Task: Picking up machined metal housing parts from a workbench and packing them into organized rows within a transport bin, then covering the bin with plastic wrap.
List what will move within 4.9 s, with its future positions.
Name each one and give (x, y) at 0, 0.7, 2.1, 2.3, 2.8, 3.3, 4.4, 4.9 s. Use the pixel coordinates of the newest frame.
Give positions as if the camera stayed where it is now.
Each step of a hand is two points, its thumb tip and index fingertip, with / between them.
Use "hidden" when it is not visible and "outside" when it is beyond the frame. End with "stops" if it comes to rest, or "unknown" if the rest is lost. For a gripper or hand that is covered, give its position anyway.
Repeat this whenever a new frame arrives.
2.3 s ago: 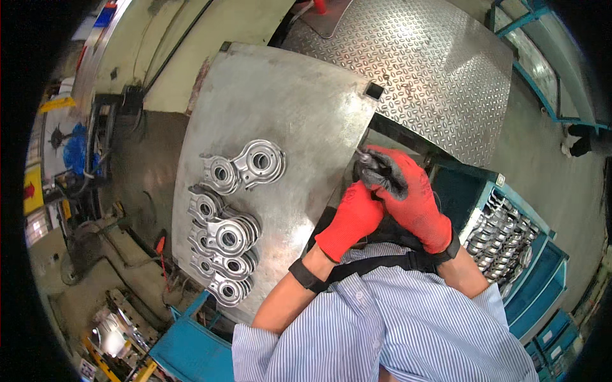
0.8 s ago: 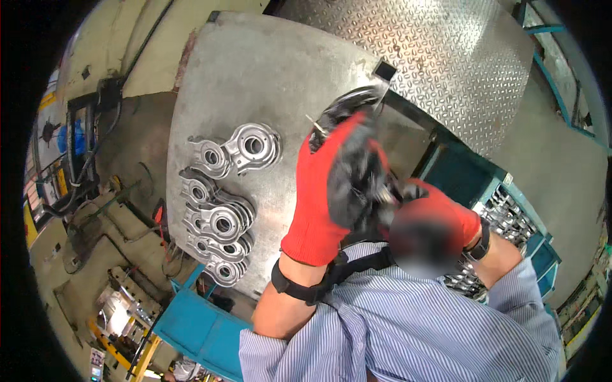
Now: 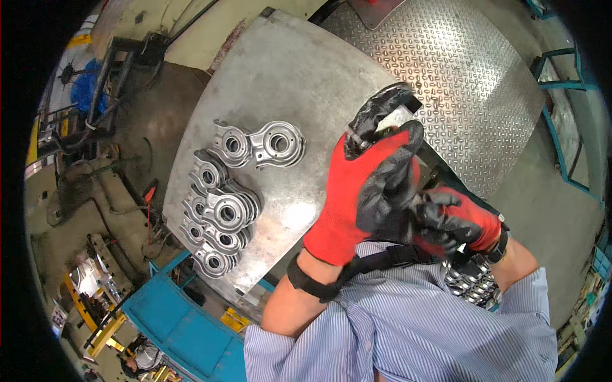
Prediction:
pneumatic hand tool with hose: (421, 212) (433, 112) (408, 111) stops
stack of metal housings: (278, 144) (278, 144) (286, 139) (298, 149) (310, 235) (383, 297) (511, 303) (515, 281)
left hand: (398, 147)/(398, 115) (327, 233)/(303, 210) (233, 220)/(210, 215) (228, 235)/(203, 224) (299, 224)/(291, 198) (375, 275)/(380, 273) (447, 264)/(456, 259) (444, 264)/(452, 259)
right hand: (432, 221)/(414, 216) (456, 123)/(463, 126) (300, 133)/(303, 110) (309, 146)/(323, 124) (319, 231)/(336, 217) (387, 297)/(405, 280) (508, 306)/(510, 304) (510, 273)/(521, 280)

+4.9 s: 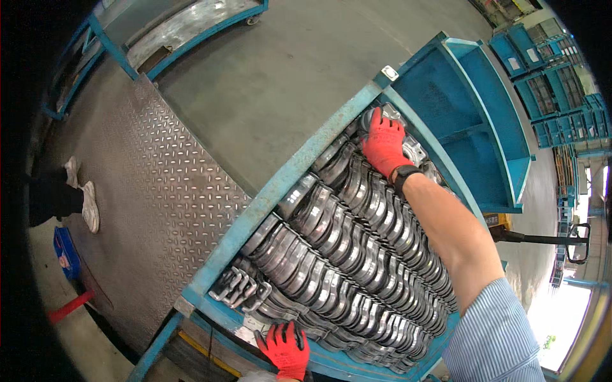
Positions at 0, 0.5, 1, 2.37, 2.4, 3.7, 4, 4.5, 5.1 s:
stack of metal housings: hidden hidden hidden outside outside outside outside (461, 375) (471, 297)
stack of metal housings: hidden hidden hidden outside outside outside outside outside (485, 297)
left hand: (300, 333)/(291, 325) (302, 334)/(292, 326) (313, 335)/(301, 324) outside outside outside outside outside/(418, 376) (459, 302)/(461, 277)
right hand: (365, 138)/(380, 106) (366, 144)/(378, 109) (324, 309)/(307, 287) outside outside outside outside (465, 379)/(466, 358) (454, 307)/(473, 291)

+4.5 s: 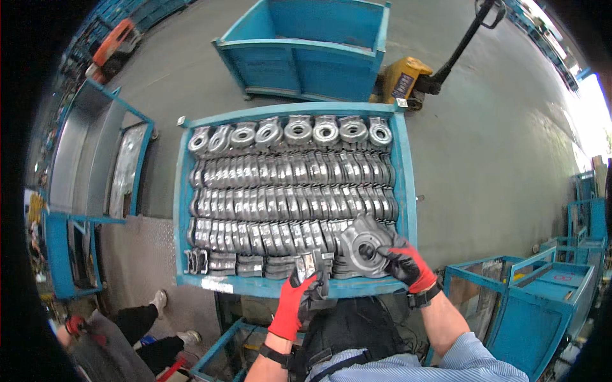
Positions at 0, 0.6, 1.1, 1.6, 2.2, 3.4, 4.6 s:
stack of metal housings: (366, 247) (389, 162) stops
stack of metal housings: (312, 270) (344, 161) (342, 158) (348, 159) (350, 161) (358, 161) (358, 161)
left hand: (314, 277)/(314, 267) (356, 176)/(332, 157) (359, 172)/(341, 152) (348, 167)/(326, 157) (346, 168)/(324, 162) (327, 289)/(311, 281) outside
right hand: (381, 250)/(374, 225) (379, 182)/(383, 155) (376, 175)/(383, 154) (375, 178)/(385, 154) (353, 169)/(364, 178) (377, 256)/(377, 253) outside

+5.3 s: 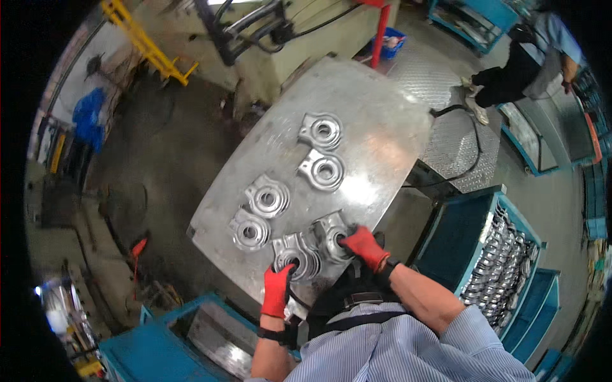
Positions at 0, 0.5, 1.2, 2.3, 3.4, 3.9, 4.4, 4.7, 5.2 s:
stack of metal housings: (335, 239) (314, 232) (468, 282) (463, 332) (484, 321) (489, 334) (488, 332) (492, 324) (488, 320)
metal housing: hidden hidden hidden (457, 342) (474, 326) (480, 338) (476, 342) (479, 359) (479, 358)
stack of metal housings: (294, 260) (364, 259) (459, 250) (474, 307) hidden hidden (473, 308) stops
stack of metal housings: (305, 264) (368, 263) (452, 254) (466, 309) hidden hidden (466, 309) stops
left hand: (291, 271)/(287, 264) (309, 233)/(306, 225) (452, 250)/(454, 241) (471, 307)/(477, 293) (481, 318)/(479, 315) (484, 336)/(484, 328) (486, 334)/(492, 320) (483, 326)/(493, 321) (477, 324)/(486, 321)
right hand: (335, 244)/(341, 239) (322, 247)/(316, 239) (464, 288)/(461, 284) (461, 331)/(466, 329) (481, 328)/(475, 330) (484, 345)/(482, 342) (479, 343)/(478, 342) (480, 363)/(480, 360) (480, 362)/(481, 359)

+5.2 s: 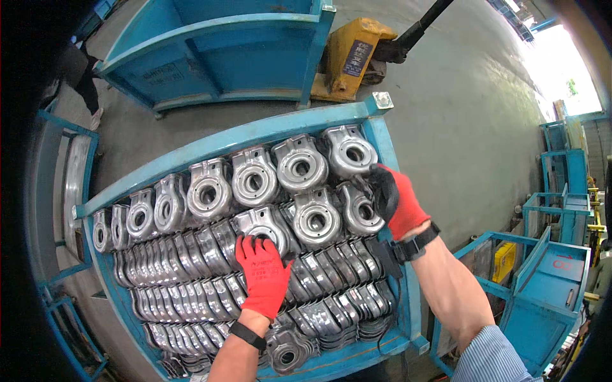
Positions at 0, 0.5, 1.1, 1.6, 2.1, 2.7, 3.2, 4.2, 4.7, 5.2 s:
stack of metal housings: (262, 231) (263, 238) (276, 230) (267, 237) stops
stack of metal housings: (288, 352) (288, 352) (288, 352) (288, 352) (292, 338) (253, 356) (189, 322) (185, 251) (188, 255) (186, 259)
stack of metal housings: (298, 350) (298, 350) (298, 350) (298, 350) (299, 334) (270, 353) (236, 304) (225, 240) (228, 240) (221, 247)
left hand: (290, 262)/(266, 242) (279, 273)/(239, 245) (283, 270)/(249, 237) (269, 278)/(238, 247) (297, 354)/(272, 338) (251, 359)/(254, 349) (197, 330)/(185, 315) (209, 263)/(181, 236) (216, 273)/(176, 245) (241, 337)/(203, 320)
right hand: (368, 175)/(358, 168) (312, 276)/(317, 257) (287, 237)/(288, 241) (305, 269)/(299, 266) (312, 348)/(309, 344) (279, 378)/(289, 354) (246, 316)/(251, 290) (233, 260)/(229, 242) (233, 262)/(231, 242) (245, 295)/(224, 266)

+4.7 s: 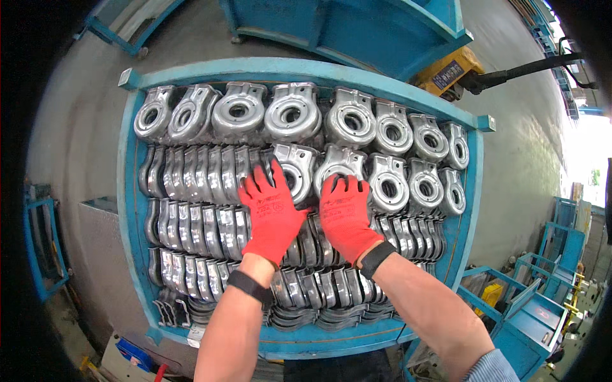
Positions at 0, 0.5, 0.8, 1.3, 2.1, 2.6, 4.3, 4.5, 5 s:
stack of metal housings: hidden hidden outside outside outside outside (310, 353) (228, 276) (216, 165)
stack of metal housings: hidden hidden hidden outside outside outside (193, 354) (160, 259) (167, 174)
left hand: (305, 206)/(276, 158) (314, 286)/(274, 258) (321, 376)/(301, 367) outside outside outside (196, 358)/(186, 334) (187, 274)/(157, 239) (186, 185)/(179, 158)
right hand: (328, 200)/(334, 179) (334, 238)/(333, 199) (333, 342)/(314, 328) (356, 355)/(342, 345) outside outside (320, 354)/(326, 305) (254, 300)/(250, 240) (233, 195)/(224, 159)

